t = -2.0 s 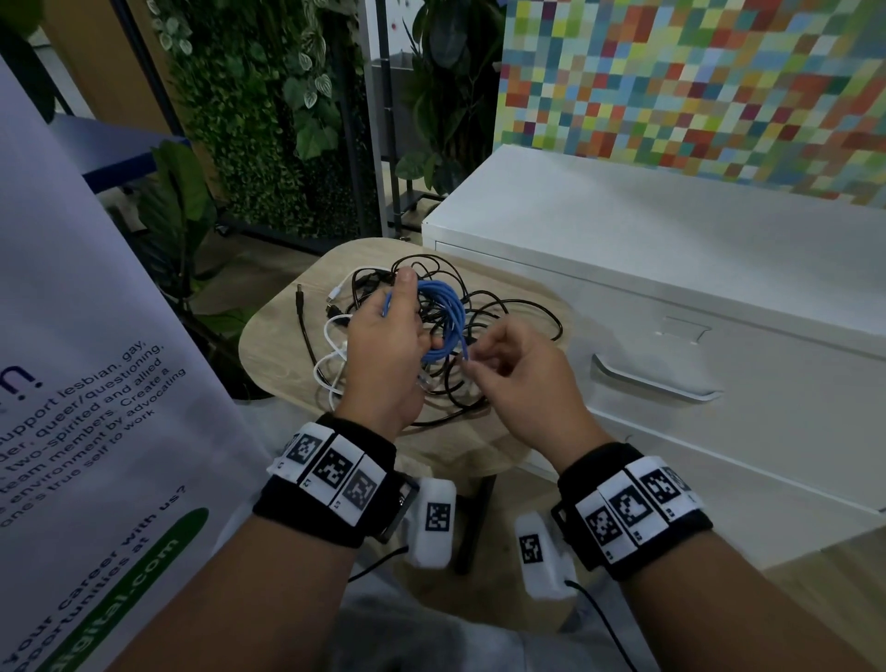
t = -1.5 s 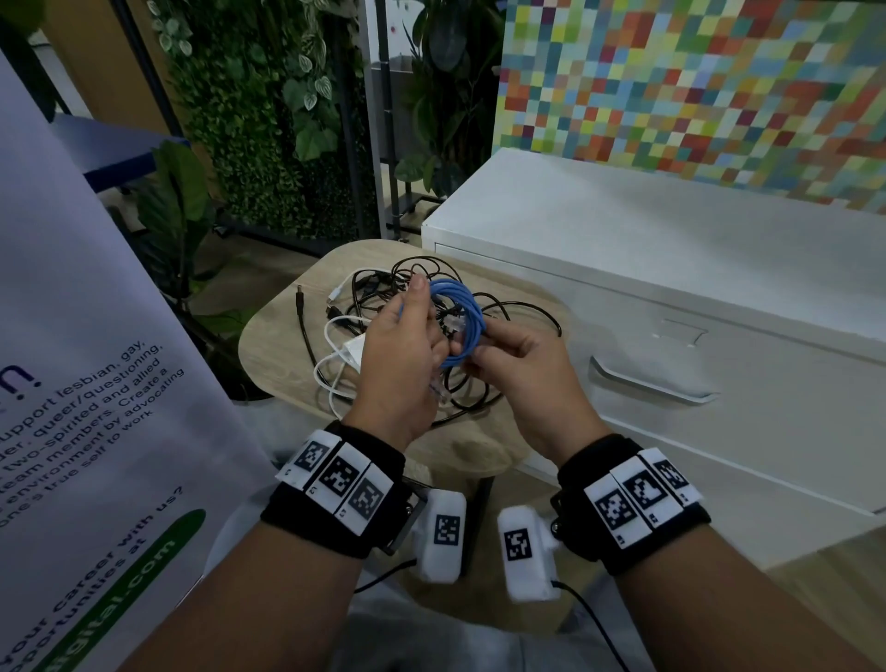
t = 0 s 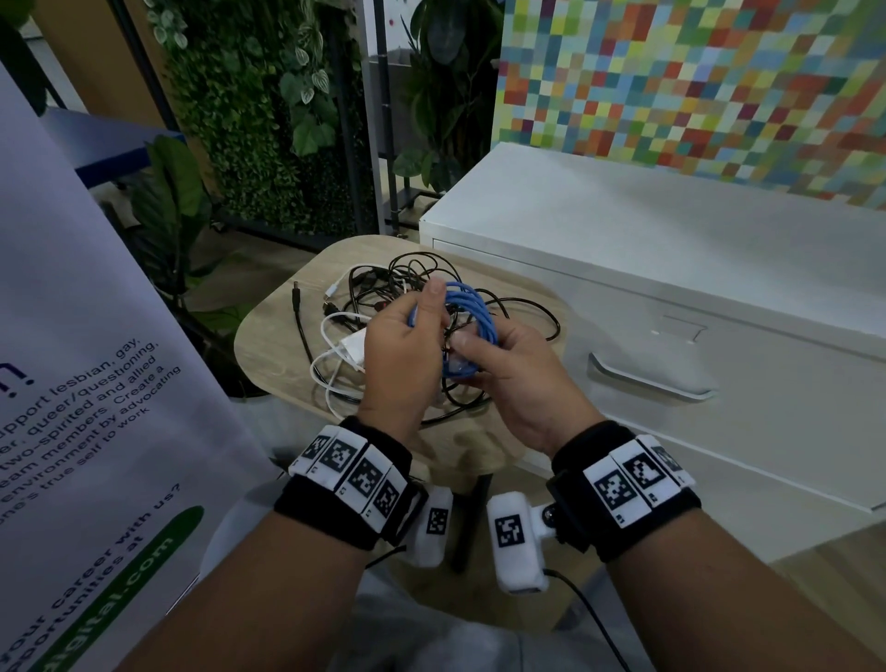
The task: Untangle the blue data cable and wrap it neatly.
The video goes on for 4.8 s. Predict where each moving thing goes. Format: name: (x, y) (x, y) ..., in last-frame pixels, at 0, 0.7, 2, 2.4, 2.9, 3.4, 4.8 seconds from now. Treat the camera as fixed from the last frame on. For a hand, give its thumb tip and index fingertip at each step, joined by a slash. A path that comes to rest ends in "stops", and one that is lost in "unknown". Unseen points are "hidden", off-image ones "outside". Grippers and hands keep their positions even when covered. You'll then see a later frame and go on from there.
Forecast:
blue data cable: (467, 326) (473, 340) (485, 358) (475, 355) (480, 335) (479, 343) (505, 383)
left hand: (432, 277)/(444, 325) (445, 289)/(463, 330) (476, 296)/(483, 345) (447, 287)/(476, 334) (441, 331)/(455, 325) (454, 340)/(457, 329) (464, 360)/(468, 353)
right hand: (454, 342)/(457, 345) (450, 349)/(449, 341) (472, 392)/(476, 371) (464, 385)/(462, 377) (474, 354)/(478, 352) (486, 343)/(485, 319) (500, 423)/(512, 383)

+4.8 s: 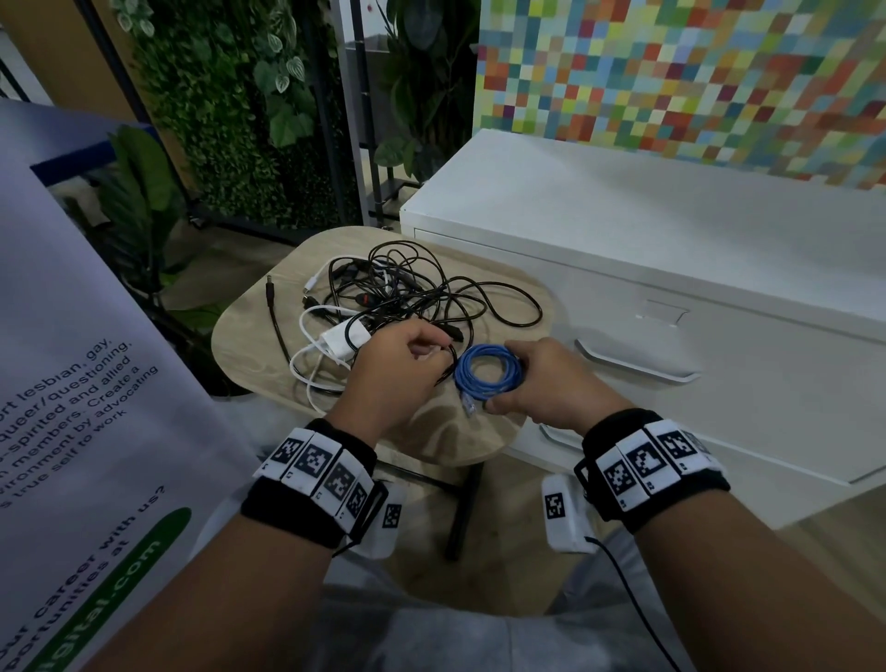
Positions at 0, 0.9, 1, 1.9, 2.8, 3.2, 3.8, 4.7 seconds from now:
blue data cable: (489, 371) (486, 373) (489, 375) (463, 349) (464, 324) (457, 328) (460, 341) (465, 346)
left hand: (446, 350)/(450, 343) (481, 367)/(469, 318) (484, 367)/(473, 320) (451, 318)/(461, 292) (452, 290)/(479, 298) (427, 287)/(447, 311) (438, 297)/(451, 325) (458, 302)/(460, 329)
right hand: (484, 412)/(496, 371) (487, 413)/(486, 343) (483, 405)/(485, 338) (479, 350)/(474, 306) (504, 323)/(477, 323) (502, 328)/(490, 321) (495, 328)/(495, 316) (470, 340)/(466, 343)

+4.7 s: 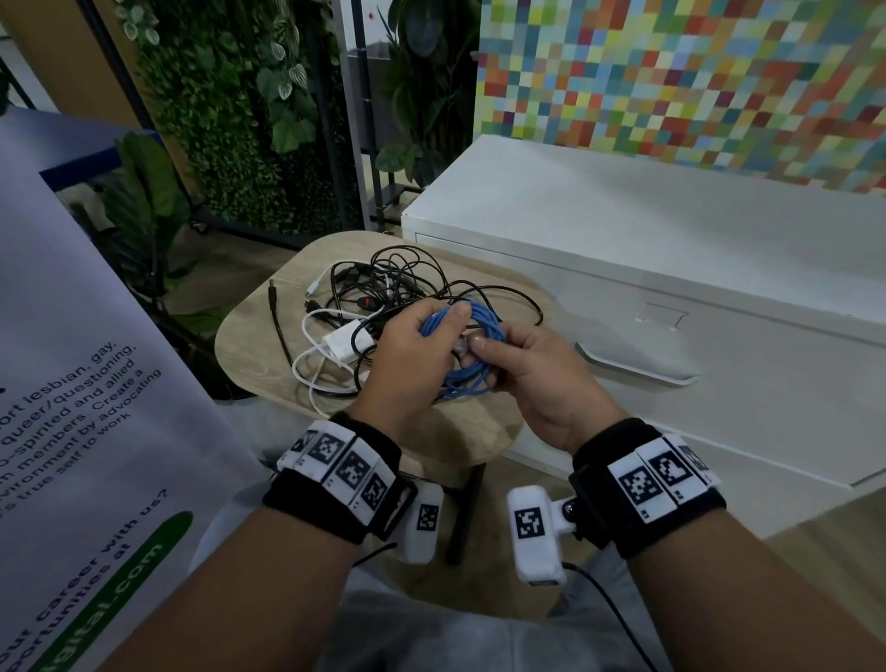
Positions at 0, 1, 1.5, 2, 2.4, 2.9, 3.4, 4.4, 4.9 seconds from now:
blue data cable: (467, 349) (460, 323) (467, 337) (478, 342) (479, 338) (487, 346) (487, 347) (482, 348) (485, 369)
left hand: (459, 305)/(462, 332) (435, 282)/(442, 302) (454, 302)/(468, 325) (456, 308)/(463, 341) (458, 301)/(471, 327) (465, 314)/(474, 332) (469, 320)/(481, 335) (459, 320)/(475, 335) (467, 348)/(471, 345)
right hand: (471, 343)/(468, 346) (459, 357)/(458, 337) (473, 363)/(470, 338) (467, 361)/(475, 338) (472, 361)/(480, 346) (480, 354)/(477, 338) (500, 361)/(485, 336) (501, 366)/(493, 334) (505, 348)/(497, 359)

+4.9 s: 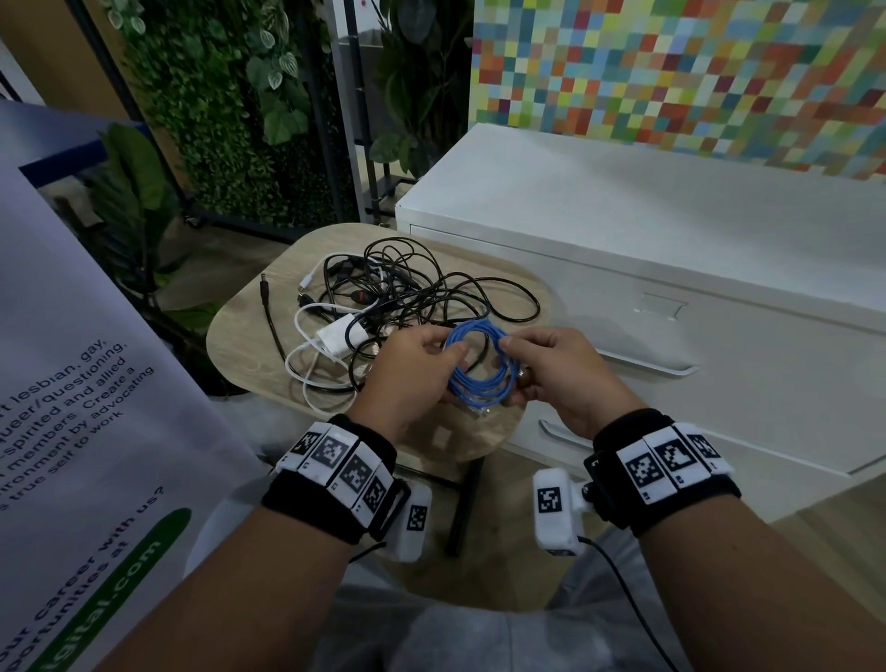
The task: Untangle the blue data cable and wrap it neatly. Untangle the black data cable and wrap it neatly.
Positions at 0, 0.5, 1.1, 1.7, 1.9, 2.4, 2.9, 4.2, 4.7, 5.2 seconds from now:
blue data cable: (480, 363) (495, 386) (487, 393) stops
tangled black data cable: (406, 290) (406, 290) (406, 290) (386, 299) (385, 305) (380, 295) (372, 294) (383, 274) (387, 270) (399, 262)
left hand: (463, 342)/(466, 338) (470, 346)/(468, 341) (431, 343)/(442, 342) (385, 324)/(380, 295) (383, 300)/(388, 295) (356, 246)/(362, 246) (348, 233)/(353, 231) (375, 311)/(407, 267) (357, 304)/(384, 266) (378, 282)/(345, 259)
right hand: (501, 341)/(493, 352) (516, 359)/(517, 371) (492, 335)/(497, 339) (430, 352)/(411, 304) (425, 332)/(427, 320) (432, 303)/(431, 264) (425, 286)/(408, 256) (425, 241)/(427, 262) (440, 199)/(423, 210) (495, 168)/(477, 160)

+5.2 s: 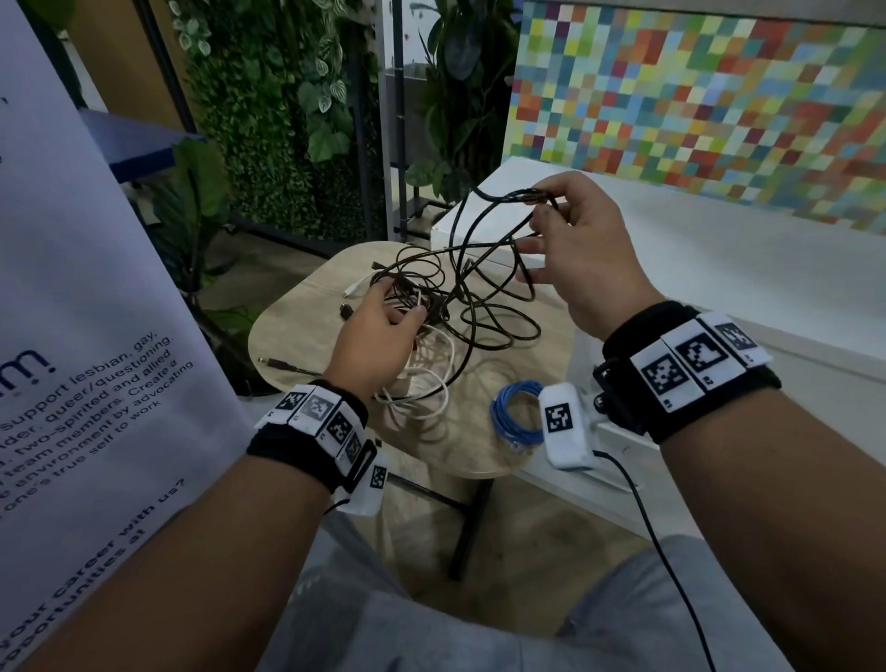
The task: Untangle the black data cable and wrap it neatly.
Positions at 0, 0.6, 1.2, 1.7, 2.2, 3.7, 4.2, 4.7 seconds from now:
tangled black data cable: (460, 284) (454, 292) (457, 295) (452, 296) (459, 292) (469, 240) (460, 204) (490, 237)
left hand: (417, 300)/(386, 276) (400, 269)/(381, 258) (407, 308)/(390, 313) (406, 221)/(413, 249) (400, 202)/(419, 228) (468, 259)/(455, 271) (437, 192)/(443, 197) (456, 206)/(480, 208)
right hand: (540, 204)/(525, 196) (514, 226)/(515, 245) (516, 226)/(517, 247) (482, 266)/(503, 272) (526, 248)/(514, 264) (543, 125)/(522, 139) (487, 281)/(479, 252) (419, 292)/(443, 227)

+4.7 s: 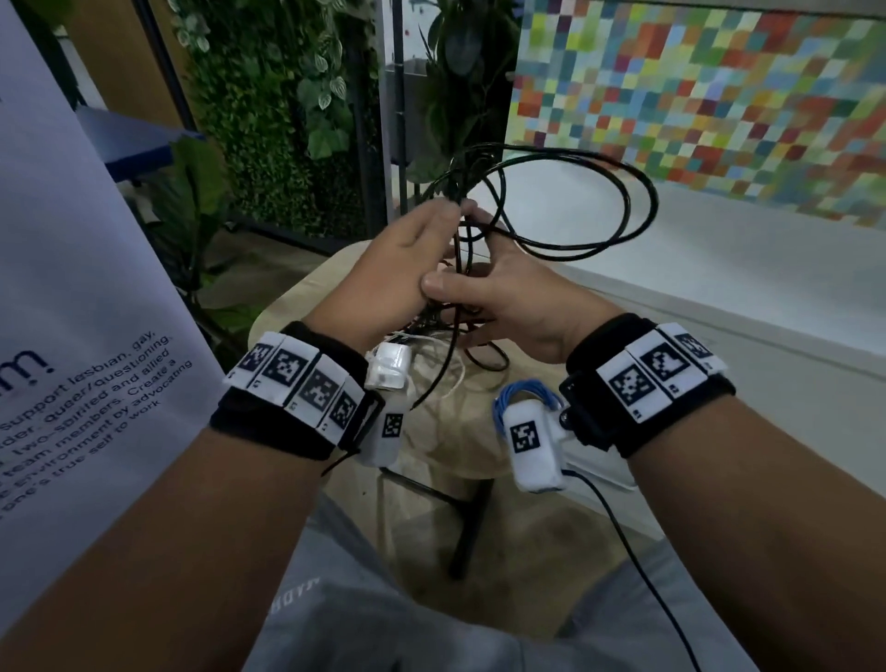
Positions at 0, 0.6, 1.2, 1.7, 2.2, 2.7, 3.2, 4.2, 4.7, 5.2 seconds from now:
tangled black data cable: (491, 236) (524, 228) (557, 217) (548, 222) (537, 226) (532, 235) (503, 239) (496, 253) (493, 262) (493, 279)
left hand: (456, 204)/(481, 206) (432, 310)/(450, 259) (426, 268)/(434, 267) (447, 290)/(436, 263) (423, 263)/(427, 281) (437, 279)/(425, 258) (455, 246)/(464, 243) (442, 240)/(446, 206) (419, 206)/(446, 258) (486, 249)/(491, 248)
right hand: (420, 291)/(443, 226) (521, 230)/(497, 224) (588, 186)/(564, 191) (572, 194)/(546, 197) (566, 193)/(545, 203) (580, 185)/(552, 195) (532, 208)/(509, 230) (503, 221)/(513, 228) (537, 205)/(524, 223) (507, 207)/(487, 241)

